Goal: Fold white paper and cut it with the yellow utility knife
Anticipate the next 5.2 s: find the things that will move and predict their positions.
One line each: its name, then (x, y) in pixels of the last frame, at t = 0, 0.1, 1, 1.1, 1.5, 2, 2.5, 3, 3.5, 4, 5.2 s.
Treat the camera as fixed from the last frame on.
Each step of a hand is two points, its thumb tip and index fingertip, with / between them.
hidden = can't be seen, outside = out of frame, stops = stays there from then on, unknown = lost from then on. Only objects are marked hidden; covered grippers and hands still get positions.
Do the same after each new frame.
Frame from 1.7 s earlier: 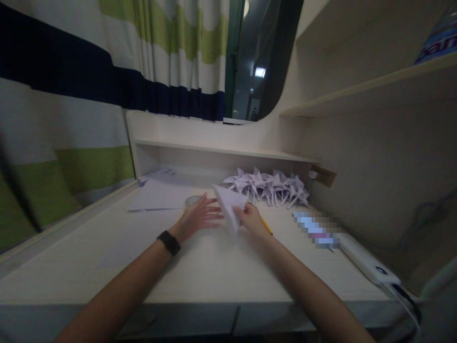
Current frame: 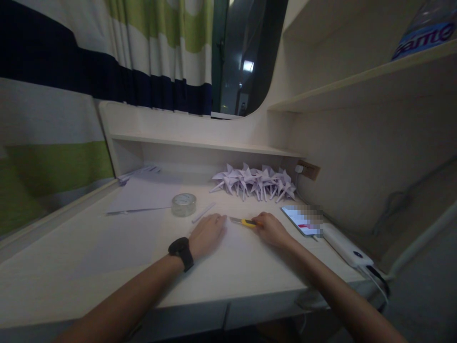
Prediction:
folded white paper: (227, 235) (227, 235) (232, 239) (232, 239) (234, 242) (234, 242) (234, 244) (234, 246) (235, 246) (235, 247) (232, 249)
yellow utility knife: (250, 224) (250, 225) (251, 234) (251, 235) (259, 244) (262, 246) (257, 246) (258, 249) (253, 249) (252, 252) (249, 257)
left hand: (227, 228)/(229, 220) (226, 228)/(228, 220) (228, 232)/(233, 220) (229, 236)/(234, 224) (230, 239)/(231, 226) (229, 241)/(233, 229) (232, 245)/(234, 230) (232, 245)/(235, 233) (235, 250)/(238, 232) (234, 258)/(233, 240) (236, 242)/(231, 238)
right hand: (257, 228)/(251, 224) (256, 229)/(250, 224) (257, 237)/(248, 236) (257, 238)/(249, 238) (267, 246)/(257, 245) (273, 250)/(262, 248) (261, 251)/(252, 241) (260, 252)/(254, 249) (253, 252)/(250, 252) (254, 255)/(249, 254) (252, 261)/(249, 262)

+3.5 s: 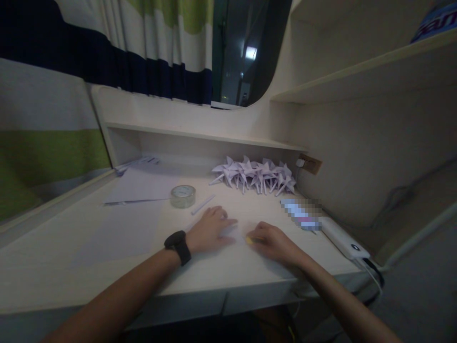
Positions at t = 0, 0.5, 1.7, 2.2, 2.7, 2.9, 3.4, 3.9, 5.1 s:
folded white paper: (234, 237) (234, 239) (232, 241) (232, 242) (233, 242) (232, 243) (228, 244) (224, 245) (222, 242)
yellow utility knife: (252, 241) (252, 243) (250, 248) (248, 249) (248, 249) (247, 250) (262, 256) (260, 258) (251, 256)
left hand: (234, 241)/(237, 224) (234, 249)/(232, 232) (235, 234)/(230, 230) (234, 233)/(229, 232) (234, 233)/(229, 231) (235, 235)/(229, 233) (234, 234)/(229, 233) (224, 234)/(232, 225) (224, 246)/(228, 222)
right hand: (252, 244)/(249, 244) (253, 246)/(248, 245) (251, 252)/(248, 253) (249, 252)/(251, 257) (249, 253)/(253, 259) (248, 252)/(249, 257) (245, 258)/(235, 251) (243, 259)/(236, 255) (250, 260)/(244, 260)

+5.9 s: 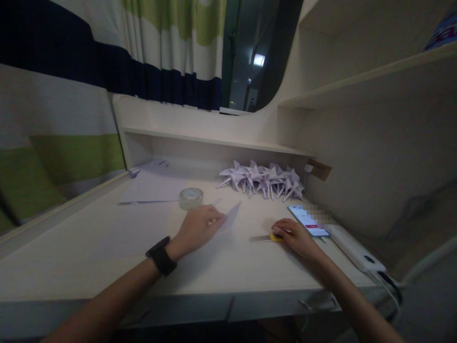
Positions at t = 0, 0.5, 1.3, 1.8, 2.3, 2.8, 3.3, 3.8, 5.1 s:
folded white paper: (228, 221) (219, 221) (224, 220) (223, 240) (221, 239) (220, 240) (217, 243) (217, 243) (228, 249)
yellow utility knife: (276, 237) (286, 238) (286, 238) (286, 238) (286, 238) (286, 238) (273, 238) (256, 244) (251, 250)
left hand: (223, 218)/(221, 225) (214, 221)/(213, 214) (210, 217)/(210, 212) (214, 226)/(227, 220) (215, 227)/(222, 214) (220, 226)/(222, 216) (220, 223)/(222, 218) (219, 222)/(219, 220) (229, 243)/(234, 231)

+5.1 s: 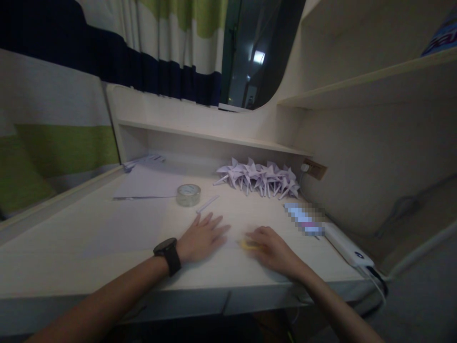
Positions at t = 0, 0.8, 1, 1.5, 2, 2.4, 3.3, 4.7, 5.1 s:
folded white paper: (225, 245) (225, 245) (225, 245) (226, 246) (222, 242) (220, 236) (210, 213) (218, 213) (221, 216)
yellow utility knife: (251, 246) (249, 248) (249, 249) (249, 250) (249, 255) (250, 254) (268, 227) hidden hidden
right hand: (251, 252)/(246, 237) (244, 251)/(241, 248) (243, 250)/(241, 248) (244, 253)/(242, 252) (246, 259)/(242, 254) (246, 258)/(242, 254) (260, 221)/(265, 227) (235, 205)/(238, 203) (238, 212)/(240, 202)

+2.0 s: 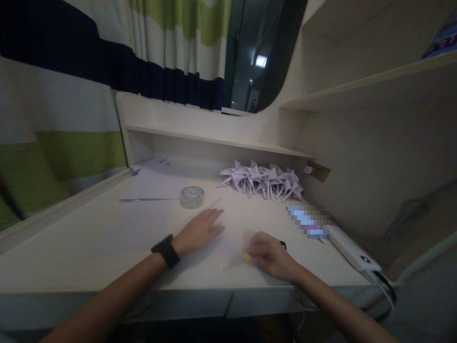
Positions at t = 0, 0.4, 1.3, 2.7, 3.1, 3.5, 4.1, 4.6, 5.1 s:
folded white paper: (225, 243) (223, 238) (213, 214) (221, 215) (224, 217) (222, 214) (225, 212) (225, 198) (222, 206)
yellow utility knife: (251, 255) (252, 254) (270, 229) hidden hidden hidden (274, 230) stops
left hand: (222, 228)/(223, 213) (212, 242)/(213, 215) (205, 203)/(202, 198) (204, 198)/(202, 199) (211, 210)/(210, 211) (209, 210)/(208, 211) (202, 201)/(206, 200) (209, 205)/(207, 209) (206, 208)/(205, 201)
right hand: (249, 261)/(244, 256) (249, 260)/(245, 256) (263, 223)/(268, 229) (237, 206)/(241, 205) (240, 213)/(242, 204) (240, 214)/(241, 199) (245, 206)/(244, 206) (245, 207)/(247, 208) (242, 214)/(246, 206)

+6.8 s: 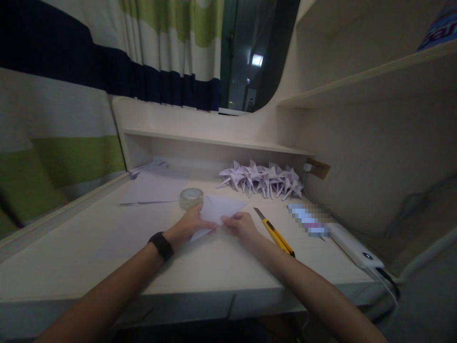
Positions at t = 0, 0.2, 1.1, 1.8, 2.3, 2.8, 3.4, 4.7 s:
folded white paper: (218, 211) (217, 211) (213, 231) (218, 230) (223, 231) stops
left hand: (218, 227)/(218, 210) (215, 228)/(217, 211) (193, 246)/(204, 227) (198, 218)/(200, 210) (222, 221)/(225, 208) (223, 231)/(222, 213) (219, 221)/(221, 222) (222, 223)/(222, 223)
right hand: (222, 217)/(228, 223) (237, 209)/(240, 215) (248, 228)/(249, 229) (238, 235)/(236, 225) (239, 235)/(236, 232) (240, 234)/(237, 234) (241, 231)/(240, 234) (232, 227)/(234, 229)

